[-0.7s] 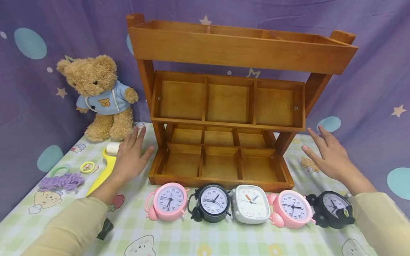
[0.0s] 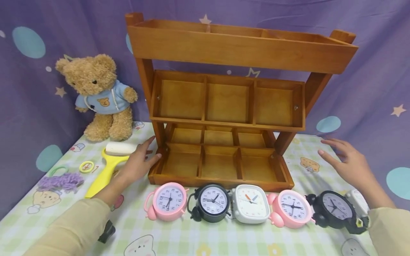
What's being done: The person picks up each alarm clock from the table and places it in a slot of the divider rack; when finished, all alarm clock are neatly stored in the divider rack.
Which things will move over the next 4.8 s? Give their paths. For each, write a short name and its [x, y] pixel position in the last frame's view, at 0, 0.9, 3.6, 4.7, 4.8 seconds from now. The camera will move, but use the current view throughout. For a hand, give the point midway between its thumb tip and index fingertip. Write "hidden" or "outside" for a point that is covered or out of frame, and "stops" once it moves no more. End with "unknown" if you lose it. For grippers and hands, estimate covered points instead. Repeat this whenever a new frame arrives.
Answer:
white square alarm clock: [359, 203] [359, 203] [367, 203] [355, 177] [352, 176]
right hand: [316, 147] [335, 157] [352, 190] [344, 167] [341, 166]

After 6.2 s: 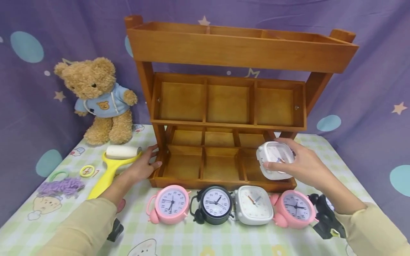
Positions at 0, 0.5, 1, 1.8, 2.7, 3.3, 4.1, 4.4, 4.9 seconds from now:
white square alarm clock: [277, 159] [245, 155] [215, 155] [184, 157] [180, 160] [179, 162] [181, 162] stops
right hand: [266, 151] [234, 148] [204, 149] [174, 151] [170, 152] [169, 155] [176, 153] [178, 153] [185, 153]

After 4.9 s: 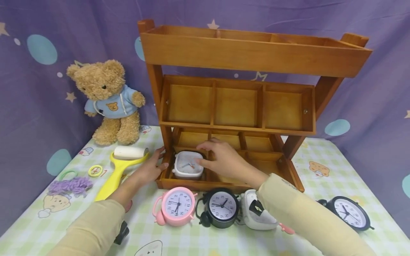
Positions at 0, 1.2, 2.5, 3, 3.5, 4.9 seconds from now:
right hand: [192, 155] [236, 157] [292, 162] [313, 172] [332, 186] [338, 208]

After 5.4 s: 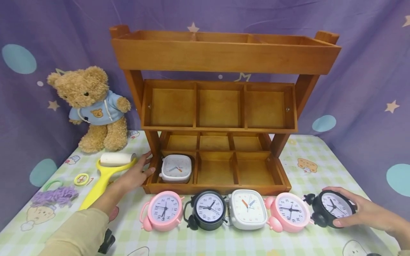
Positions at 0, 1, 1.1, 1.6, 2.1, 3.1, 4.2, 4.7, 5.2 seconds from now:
black twin-bell alarm clock: [333, 208] [335, 187] [332, 185] [315, 179] [290, 173] [243, 165] [221, 162] [217, 163] [215, 165]
right hand: [324, 202] [325, 180] [323, 178] [307, 173] [281, 169] [235, 163] [214, 160] [211, 160] [208, 163]

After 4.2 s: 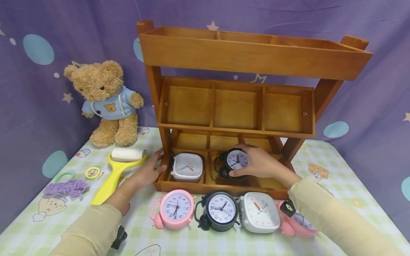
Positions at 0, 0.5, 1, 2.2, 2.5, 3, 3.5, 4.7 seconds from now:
black twin-bell alarm clock: [235, 164] [230, 164] [227, 166] [227, 169] stops
right hand: [227, 161] [223, 161] [220, 164] [221, 167] [222, 165] [234, 163] [247, 162] [286, 173]

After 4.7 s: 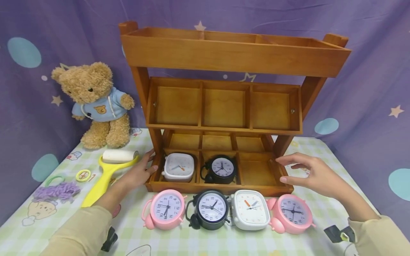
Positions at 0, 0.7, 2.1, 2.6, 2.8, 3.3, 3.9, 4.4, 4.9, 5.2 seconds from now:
pink twin-bell alarm clock: [292, 213] [292, 213] [293, 212] [293, 212] [293, 213] [292, 213] [298, 212] [306, 202] [300, 184] [287, 173]
right hand: [274, 171] [289, 184] [290, 210] [289, 212] [289, 213] [288, 212] [295, 210] [304, 200] [297, 183] [283, 173]

